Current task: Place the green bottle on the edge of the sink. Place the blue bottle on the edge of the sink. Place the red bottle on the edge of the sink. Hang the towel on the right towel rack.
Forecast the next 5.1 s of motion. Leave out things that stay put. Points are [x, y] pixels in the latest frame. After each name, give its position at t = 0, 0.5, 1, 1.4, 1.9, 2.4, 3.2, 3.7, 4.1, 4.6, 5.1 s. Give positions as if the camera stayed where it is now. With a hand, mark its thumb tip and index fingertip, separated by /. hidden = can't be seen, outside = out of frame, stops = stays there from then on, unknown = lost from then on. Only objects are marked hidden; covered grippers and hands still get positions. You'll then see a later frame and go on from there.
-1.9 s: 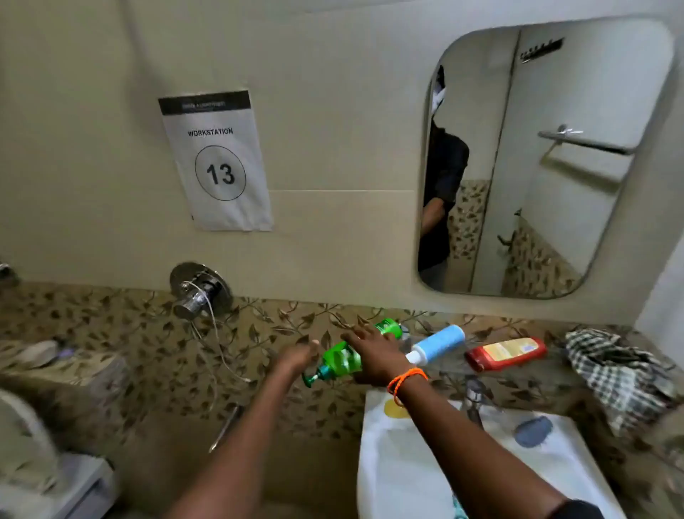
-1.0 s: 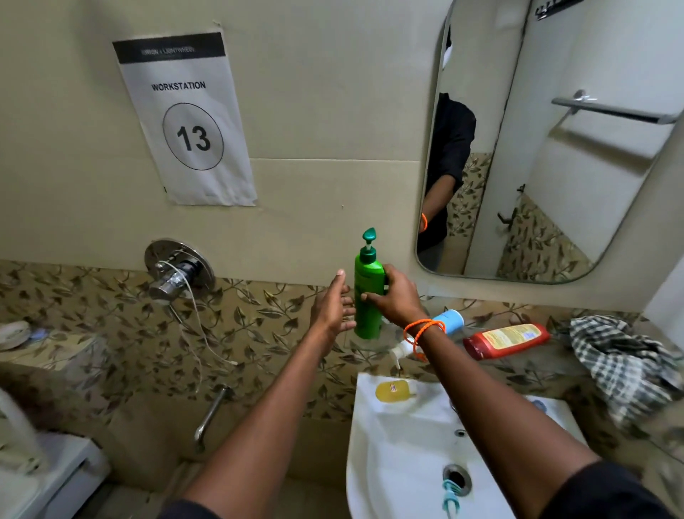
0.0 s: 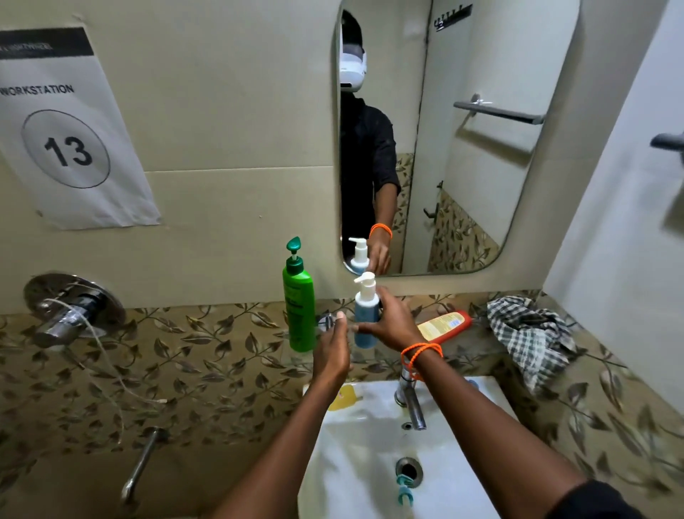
red shampoo bottle: [441, 326] [439, 334] [449, 306] stops
checkered towel: [531, 337] [531, 337] [531, 337] [531, 337] [519, 319] [590, 385] [579, 406] [588, 338] outside outside outside
left hand: [339, 310]/[356, 329] [397, 326]/[409, 349] [435, 294]/[437, 298] [432, 295]/[428, 297] [495, 319]/[497, 324] [629, 265]/[623, 264] [670, 279]/[664, 285] outside outside/[674, 117] outside outside
right hand: [353, 328]/[367, 295] [431, 348]/[415, 333] [441, 307]/[449, 284] [466, 328]/[473, 295] [539, 308]/[536, 306] [633, 255]/[614, 243] outside/[670, 233] outside/[672, 229] outside unknown

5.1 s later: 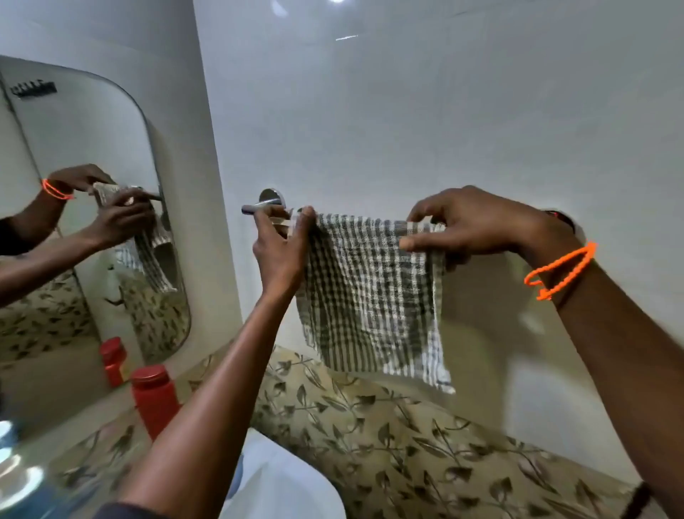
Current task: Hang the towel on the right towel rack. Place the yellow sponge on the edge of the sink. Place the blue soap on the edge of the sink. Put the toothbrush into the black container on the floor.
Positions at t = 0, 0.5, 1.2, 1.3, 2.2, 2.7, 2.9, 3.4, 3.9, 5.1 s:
checkered towel: [374, 297] [365, 311] [370, 301] [364, 298] [364, 298] [364, 298] [364, 298] [364, 298] [364, 298] hidden
small gray-blue bottle: [236, 477] [236, 477] [236, 477] [236, 477] [236, 477] [236, 477] [236, 477] [236, 477] [234, 458] [228, 464]
left hand: [306, 208]/[287, 215] [266, 181]/[264, 197] [265, 192]/[265, 201] [250, 217]/[255, 229] outside outside outside [224, 504]/[230, 492] [226, 495]/[212, 476] outside
right hand: [400, 243]/[409, 237] [432, 219]/[435, 222] [433, 212]/[432, 213] [404, 184]/[409, 187] outside outside outside [240, 482]/[230, 471] [228, 468]/[227, 461] outside

